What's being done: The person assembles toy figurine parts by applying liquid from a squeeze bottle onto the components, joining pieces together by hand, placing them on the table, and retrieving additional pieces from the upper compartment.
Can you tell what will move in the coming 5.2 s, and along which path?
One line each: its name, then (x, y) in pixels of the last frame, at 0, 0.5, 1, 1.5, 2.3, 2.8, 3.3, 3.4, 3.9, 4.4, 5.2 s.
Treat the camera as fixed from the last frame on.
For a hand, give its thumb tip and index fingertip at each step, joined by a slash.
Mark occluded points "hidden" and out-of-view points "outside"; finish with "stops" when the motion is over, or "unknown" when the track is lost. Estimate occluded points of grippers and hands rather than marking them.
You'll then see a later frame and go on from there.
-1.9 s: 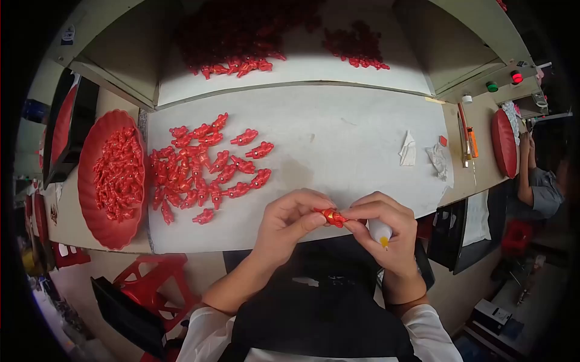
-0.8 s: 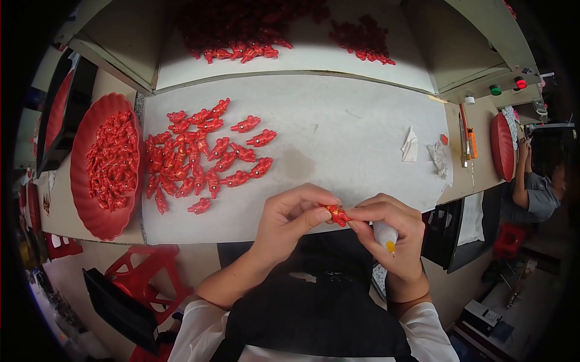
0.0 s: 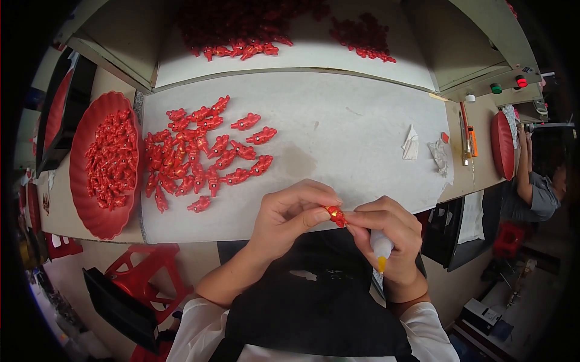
squeeze bottle with yellow nozzle: (381, 245) (380, 244) (377, 243) (383, 242) (421, 159) (363, 240) (417, 198) (407, 203) (402, 219) (385, 218) (377, 218)
red toy figurine: (335, 215) (335, 215) (330, 212) (337, 210) (340, 200) (334, 197) (328, 194) (326, 193) (331, 197) (337, 199) (331, 200)
folded white tissue: (411, 144) (411, 144) (411, 144) (411, 144) (408, 140) (336, 193) (390, 142) stops
left hand: (325, 214)/(333, 202) (323, 213)/(332, 202) (325, 212)/(329, 192) (331, 211)/(336, 192) (330, 206)/(334, 193) (326, 202)/(331, 190) (311, 189)/(319, 181) (309, 186)/(322, 183) (320, 201)/(322, 188) (329, 210)/(327, 198) (318, 196)/(319, 186)
right hand: (349, 225)/(350, 213) (347, 224)/(349, 213) (348, 224)/(350, 211) (353, 224)/(355, 210) (416, 156)/(419, 146) (361, 218)/(351, 200) (394, 183)/(402, 165) (385, 188)/(392, 172) (368, 212)/(374, 197) (350, 209)/(355, 196) (344, 207)/(348, 197)

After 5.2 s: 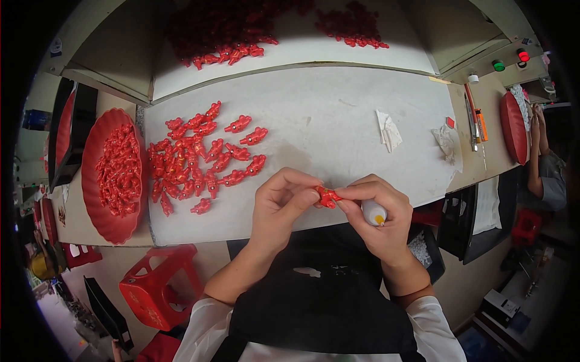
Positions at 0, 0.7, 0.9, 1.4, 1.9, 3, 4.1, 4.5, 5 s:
squeeze bottle with yellow nozzle: (374, 213) (380, 200) (389, 194) (397, 189) (419, 215) (373, 262) (375, 258) (399, 134) (330, 16)
red toy figurine: (326, 196) (224, 176) (224, 188) stops
red toy figurine: hidden hidden hidden (302, 33) (312, 186) (318, 213) (315, 209) (304, 203) (301, 199)
left hand: (312, 193)/(313, 183) (229, 174)/(224, 162) (280, 51)/(282, 38) (302, 35)/(301, 27) (298, 189)/(304, 172) (302, 208)/(315, 197) (300, 207)/(311, 195) (290, 200)/(303, 186) (285, 198)/(298, 183)
right hand: (339, 202)/(341, 192) (355, 198)/(362, 171) (373, 200)/(387, 169) (387, 200)/(391, 169) (408, 235)/(430, 199) (343, 281)/(380, 260) (347, 278)/(384, 255) (381, 143)/(400, 124) (329, 17)/(322, 8)

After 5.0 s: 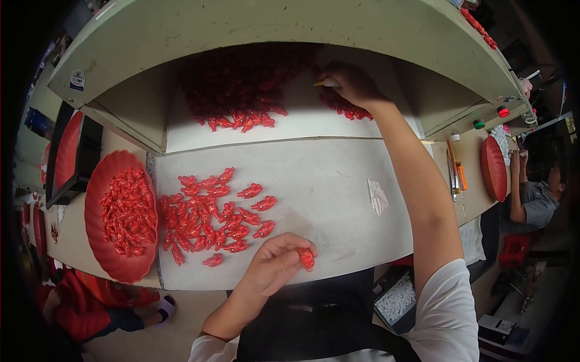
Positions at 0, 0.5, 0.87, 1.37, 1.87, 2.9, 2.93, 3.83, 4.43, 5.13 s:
squeeze bottle with yellow nozzle: (332, 82) (351, 108) (379, 262) (372, 281) (373, 284) (372, 284) (372, 283) (369, 297) (363, 291) (369, 266)
red toy figurine: (306, 259) (305, 256) (323, 258) (326, 264) (327, 271) (330, 266) (330, 266) (332, 269) (326, 262) (322, 258)
small red toy part: hidden (329, 111) (337, 253) (334, 263) (337, 269) (338, 266) (338, 266) (339, 272) (332, 266) (332, 258)
left hand: (293, 257)/(304, 246) (293, 254)/(304, 242) (308, 255)/(320, 244) (316, 262)/(323, 251) (316, 267)/(324, 257) (322, 266)/(330, 255) (322, 265)/(331, 255) (323, 266)/(332, 255) (317, 263)/(326, 251) (314, 259)/(322, 244)
right hand: (330, 83)/(325, 74) (338, 117)/(337, 110) (341, 260)/(343, 251) (339, 269)/(341, 261) (342, 275)/(344, 265) (345, 273)/(345, 265) (345, 272)/(345, 264) (345, 277)/(346, 269) (341, 272)/(339, 263) (337, 263)/(339, 255)

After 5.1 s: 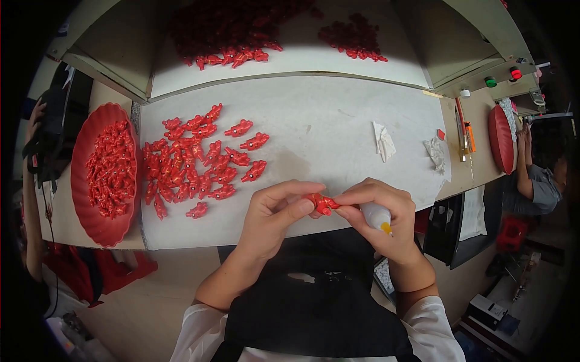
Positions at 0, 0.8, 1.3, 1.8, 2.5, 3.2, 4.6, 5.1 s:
squeeze bottle with yellow nozzle: (377, 216) (351, 218) (368, 209) (397, 202) (406, 220) (387, 270) stops
red toy figurine: (322, 204) (304, 209) (240, 199) stops
small red toy part: (333, 205) (313, 209) hidden hidden hidden hidden hidden hidden
red toy figurine: hidden hidden hidden hidden (301, 179) (326, 226) stops
left hand: (311, 207)/(321, 188) (291, 214)/(297, 199) (234, 215)/(234, 203) (316, 14)/(321, 10) (296, 179)/(301, 161) (310, 216)/(325, 209) stops
right hand: (339, 211)/(342, 201) (320, 212)/(316, 202) (345, 208)/(344, 185) (389, 209)/(401, 187) (390, 235)/(409, 208) (357, 292)/(397, 264) stops

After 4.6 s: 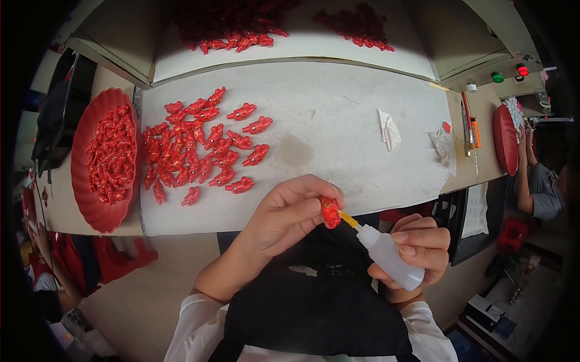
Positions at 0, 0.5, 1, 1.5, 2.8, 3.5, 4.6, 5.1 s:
squeeze bottle with yellow nozzle: (391, 256) (390, 257) (392, 257) (406, 65) (395, 172) (391, 211) (384, 218) (387, 222)
red toy figurine: (330, 213) (330, 213) (327, 208) (304, 202) (316, 198) (325, 195) (329, 199) (334, 203)
small red toy part: hidden hidden hidden hidden (355, 169) (343, 193) (340, 201) (344, 205)
left hand: (313, 204)/(330, 195) (312, 203)/(329, 195) (313, 199)/(327, 191) (286, 199)/(298, 184) (299, 194)/(315, 179) (308, 194)/(321, 176) (316, 200)/(326, 186) (320, 203)/(331, 190)
right hand: (358, 278)/(401, 250) (357, 280)/(400, 252) (362, 277)/(403, 250) (391, 69)/(397, 51) (359, 170)/(361, 159) (349, 198)/(352, 187) (347, 208)/(348, 193) (353, 212)/(350, 199)

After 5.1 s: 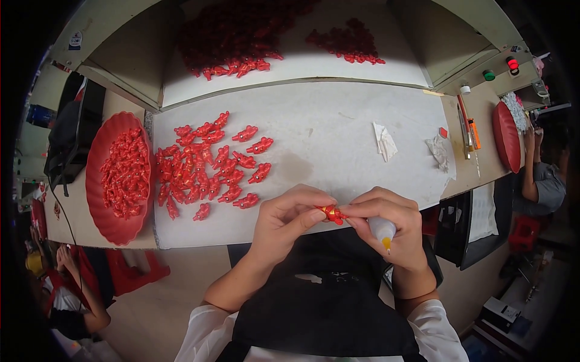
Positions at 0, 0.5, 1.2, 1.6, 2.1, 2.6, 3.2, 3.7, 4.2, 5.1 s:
squeeze bottle with yellow nozzle: (382, 229) (379, 228) (373, 229) (371, 232) (372, 233) (372, 234) (364, 245) (356, 255) (348, 261) (375, 226)
red toy figurine: (331, 214) (329, 212) (326, 208) (327, 209) (326, 210) (327, 211) (322, 205) (322, 208) (322, 207) (327, 211)
small red toy part: (341, 215) (338, 213) (334, 212) (335, 213) (334, 215) (335, 215) (329, 216) (329, 216) (330, 210) (337, 212)
left hand: (319, 215)/(328, 202) (318, 215)/(327, 199) (319, 212)/(321, 197) (319, 213)/(321, 198) (319, 213)/(323, 199) (319, 215)/(323, 200) (315, 211)/(319, 189) (315, 216)/(318, 194) (312, 214)/(318, 196) (319, 214)/(322, 200)

